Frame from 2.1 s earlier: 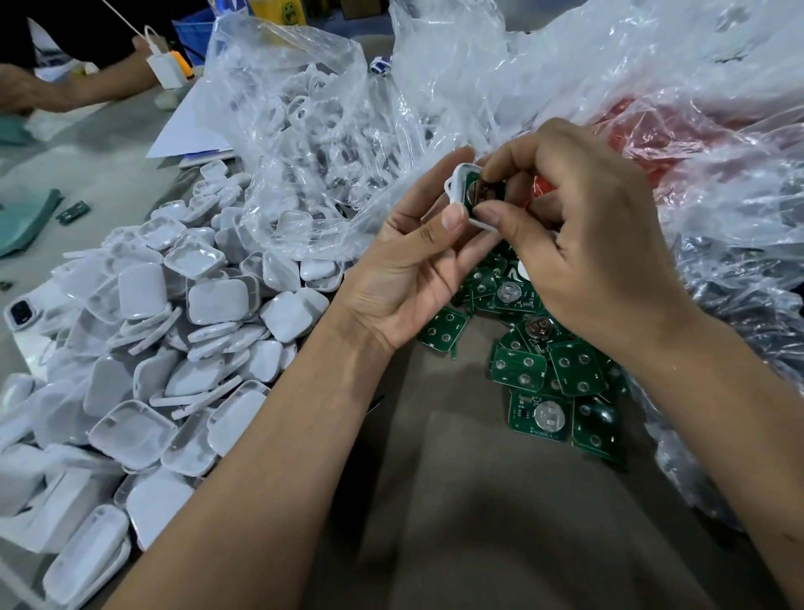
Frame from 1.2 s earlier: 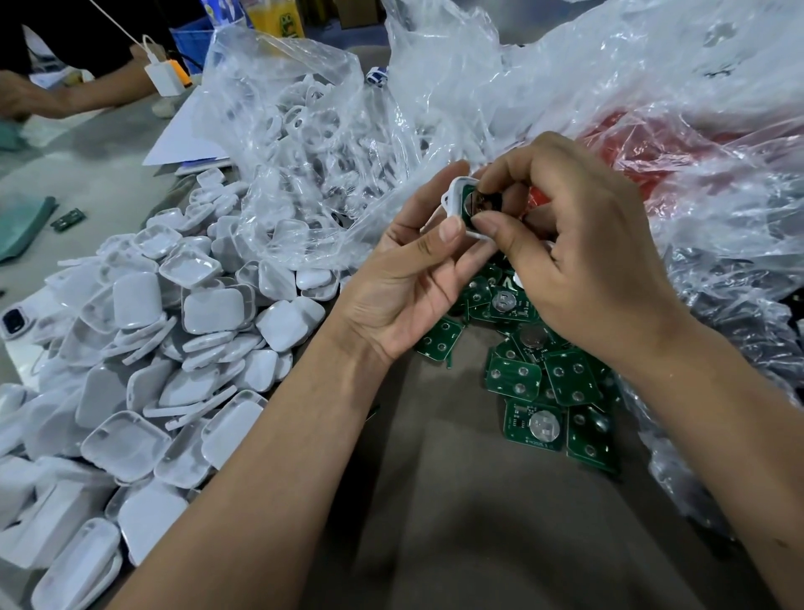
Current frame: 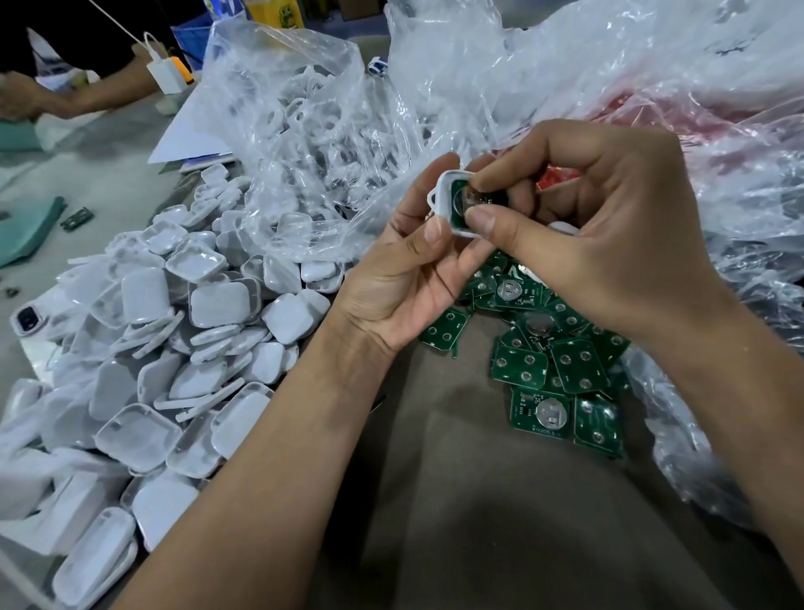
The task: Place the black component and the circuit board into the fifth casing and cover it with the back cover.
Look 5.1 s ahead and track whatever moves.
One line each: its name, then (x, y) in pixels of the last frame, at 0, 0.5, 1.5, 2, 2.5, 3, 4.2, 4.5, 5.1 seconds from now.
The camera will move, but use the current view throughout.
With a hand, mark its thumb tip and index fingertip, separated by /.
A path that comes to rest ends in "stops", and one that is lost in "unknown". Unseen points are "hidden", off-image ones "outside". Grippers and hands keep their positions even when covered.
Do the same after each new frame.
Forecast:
white front casing with black button insert: (455, 203) (460, 201) (470, 197) (452, 206) (463, 230) stops
green circuit board with coin battery: (472, 201) (478, 200) (474, 198) (452, 208) (467, 230) stops
white back cover: (545, 252) (559, 230) (545, 266) (558, 252) (543, 247) hidden (533, 251) stops
left hand: (470, 230)/(473, 168) (476, 224)/(477, 167) (455, 186)/(488, 168) (427, 172)/(491, 195) (456, 178)/(493, 225) (457, 178)/(491, 225) (463, 184)/(490, 225) (467, 183)/(497, 225) (470, 186)/(492, 229)
right hand: (472, 213)/(483, 195) (474, 213)/(491, 194) (486, 200)/(491, 194) (517, 168)/(511, 162) (473, 223)/(491, 214) stops

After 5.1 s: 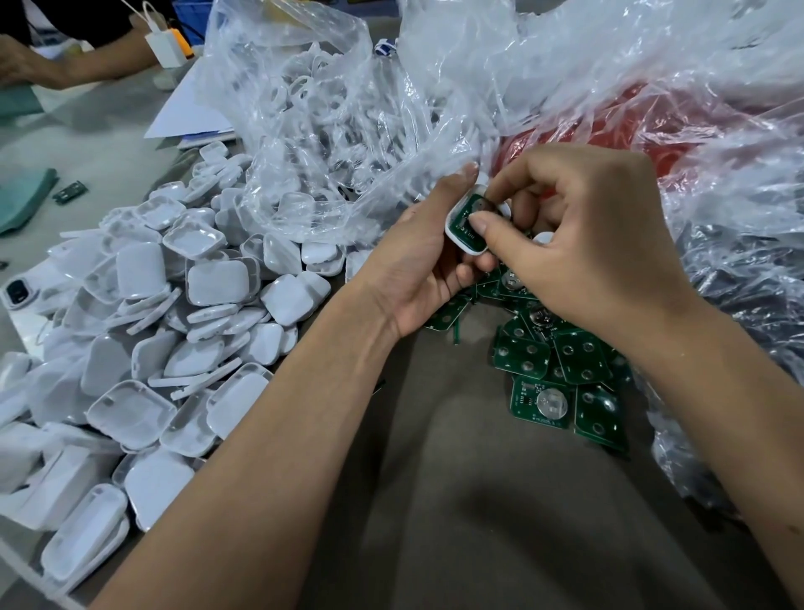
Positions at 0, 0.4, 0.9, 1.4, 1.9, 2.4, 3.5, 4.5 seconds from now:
white front casing with black button insert: (467, 219) (470, 220) (462, 214) (470, 188) (460, 177) (461, 178) (477, 206) (474, 185)
green circuit board with coin battery: (471, 220) (474, 220) (479, 200) (553, 124) (534, 197) hidden (498, 176) (564, 133)
white back cover: (543, 239) (543, 237) (525, 265) (571, 222) (555, 249) hidden (559, 246) (611, 203)
left hand: (478, 171)/(500, 215) (480, 171)/(500, 214) (466, 164)/(496, 203) (443, 154)/(502, 166) (430, 151)/(493, 148) (430, 153)/(490, 154) (458, 170)/(492, 187) (445, 161)/(488, 169)
right hand: (480, 208)/(497, 205) (483, 209)/(497, 205) (489, 189)/(499, 180) (564, 108)/(559, 113) (555, 164)/(509, 175) (519, 186)/(478, 187) (504, 163)/(515, 157) (585, 124)/(565, 130)

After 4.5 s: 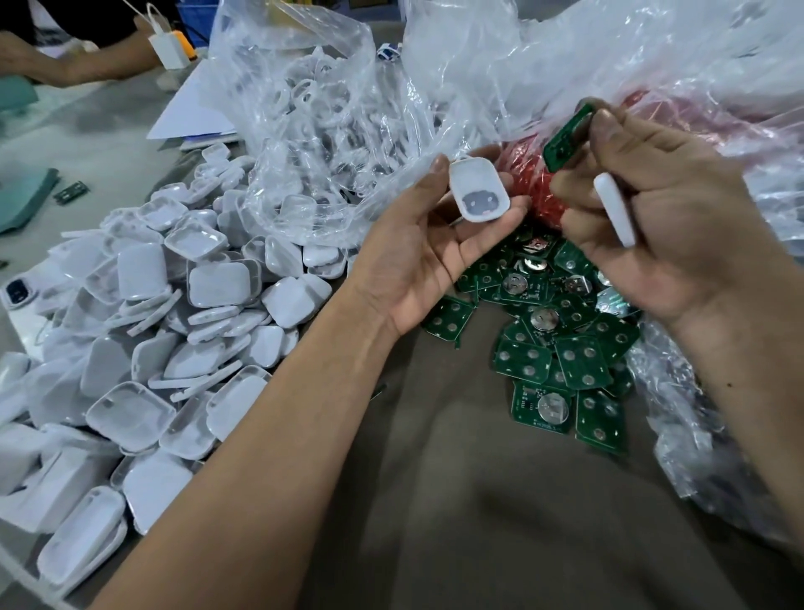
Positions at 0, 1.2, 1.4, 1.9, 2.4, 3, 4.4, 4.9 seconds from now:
white front casing with black button insert: (477, 189) (510, 193) (505, 195) (502, 198) (502, 194) (502, 192) (509, 196) (505, 198)
green circuit board with coin battery: (568, 138) (529, 168) (526, 179) (519, 183) (514, 185) (514, 190) (516, 198) (512, 197)
white back cover: (614, 209) (588, 226) (585, 230) (580, 235) (577, 246) (571, 247) (581, 248) (575, 246)
left hand: (449, 165)/(492, 173) (513, 225)/(511, 169) (514, 232)/(509, 172) (516, 229)/(508, 169) (514, 233)/(508, 172) (512, 218)/(518, 167) (503, 205)/(530, 178) (501, 210)/(520, 187)
right hand: (589, 130)/(569, 136) (542, 153)/(550, 146) (535, 156)/(548, 142) (528, 160)/(540, 143) (517, 176)/(533, 159) (517, 178)/(517, 163) (515, 198)/(521, 174) (510, 198)/(519, 176)

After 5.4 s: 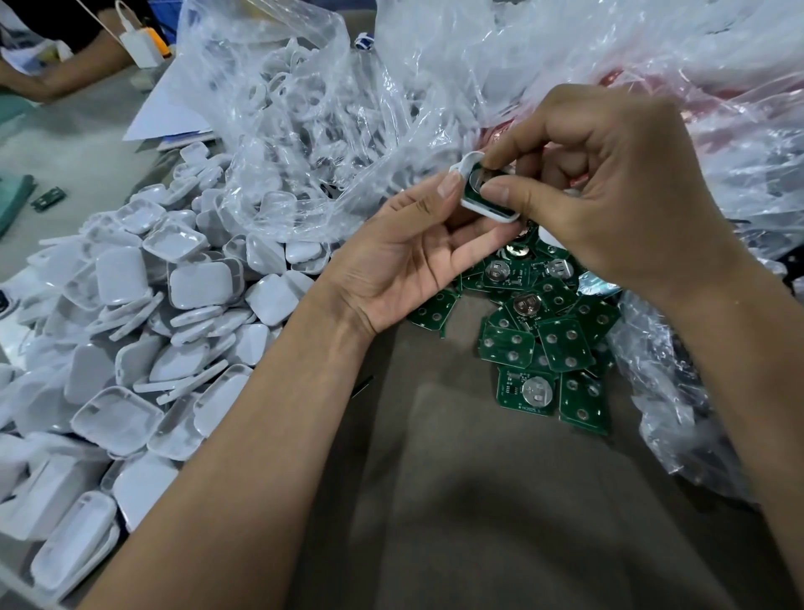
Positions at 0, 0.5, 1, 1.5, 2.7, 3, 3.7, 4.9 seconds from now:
white front casing with black button insert: (482, 189) (483, 192) (482, 205) (476, 206) (473, 196) (473, 193) (470, 174) (435, 154)
green circuit board with coin battery: (487, 187) (487, 191) (486, 208) (478, 208) (473, 199) (473, 196) (470, 172) (439, 154)
white back cover: (550, 234) (542, 237) (563, 200) (558, 209) (552, 205) (553, 203) (581, 206) (490, 256)
left hand: (464, 191)/(498, 177) (462, 189)/(498, 183) (458, 172)/(507, 201) (450, 164)/(505, 202) (451, 165)/(487, 193) (447, 162)/(483, 186) (438, 157)/(488, 148) (440, 168)/(451, 129)
right hand: (488, 188)/(496, 173) (487, 188)/(495, 172) (474, 196)/(508, 185) (476, 205)/(486, 183) (472, 198)/(519, 162) (469, 190)/(519, 158) (559, 95)/(561, 139) (455, 293)/(479, 241)

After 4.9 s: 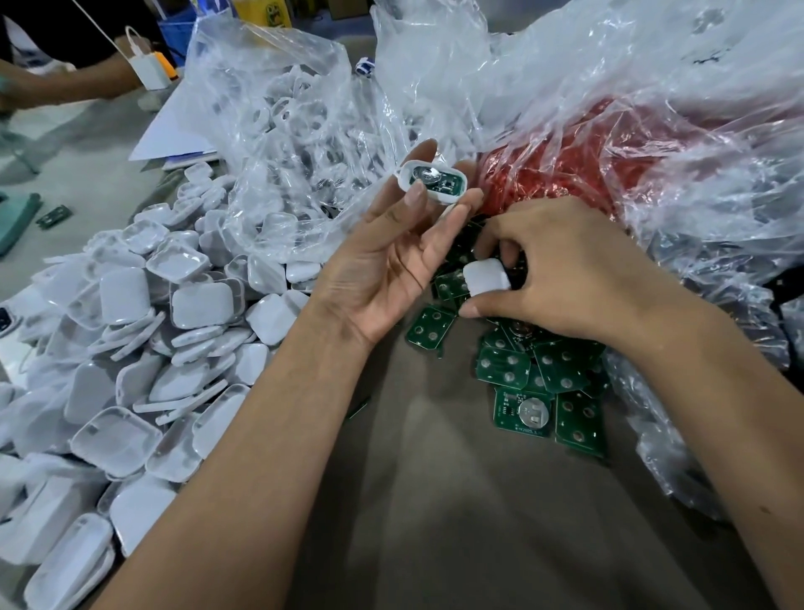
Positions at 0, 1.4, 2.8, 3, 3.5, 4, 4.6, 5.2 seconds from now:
white front casing with black button insert: (432, 181) (419, 185) (488, 229) (486, 235) (481, 238) (481, 236) (485, 236) (493, 240)
white back cover: (486, 278) (491, 208) (486, 203) (487, 209) (483, 217) (484, 219) (492, 217) (494, 219)
left hand: (436, 195)/(447, 156) (436, 214)/(427, 150) (511, 242)/(472, 204) (512, 244)/(472, 210) (503, 248)/(466, 213) (509, 249)/(474, 213) (506, 247)/(482, 207) (471, 224)/(477, 201)
right hand: (452, 313)/(476, 263) (493, 251)/(474, 170) (501, 189)/(500, 174) (498, 199)/(498, 189) (477, 209)/(498, 197) (493, 209)/(501, 204) stops

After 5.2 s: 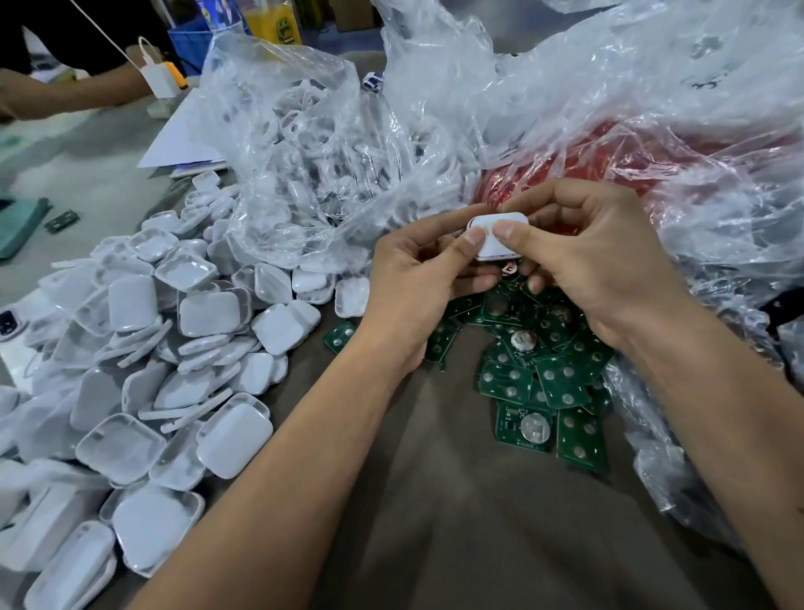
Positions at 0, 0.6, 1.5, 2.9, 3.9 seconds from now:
white front casing with black button insert: (496, 255) (497, 256) (491, 252) (480, 244) (470, 235)
white back cover: (498, 235) (499, 235) (490, 234) (481, 227) hidden
left hand: (475, 240)/(481, 218) (479, 246)/(483, 219) (483, 245)/(481, 218) (470, 240)/(472, 225) (449, 221)/(456, 228)
right hand: (494, 227)/(502, 218) (493, 233)/(510, 217) (498, 218)/(498, 219) (487, 226)/(482, 214) (488, 218)/(474, 233)

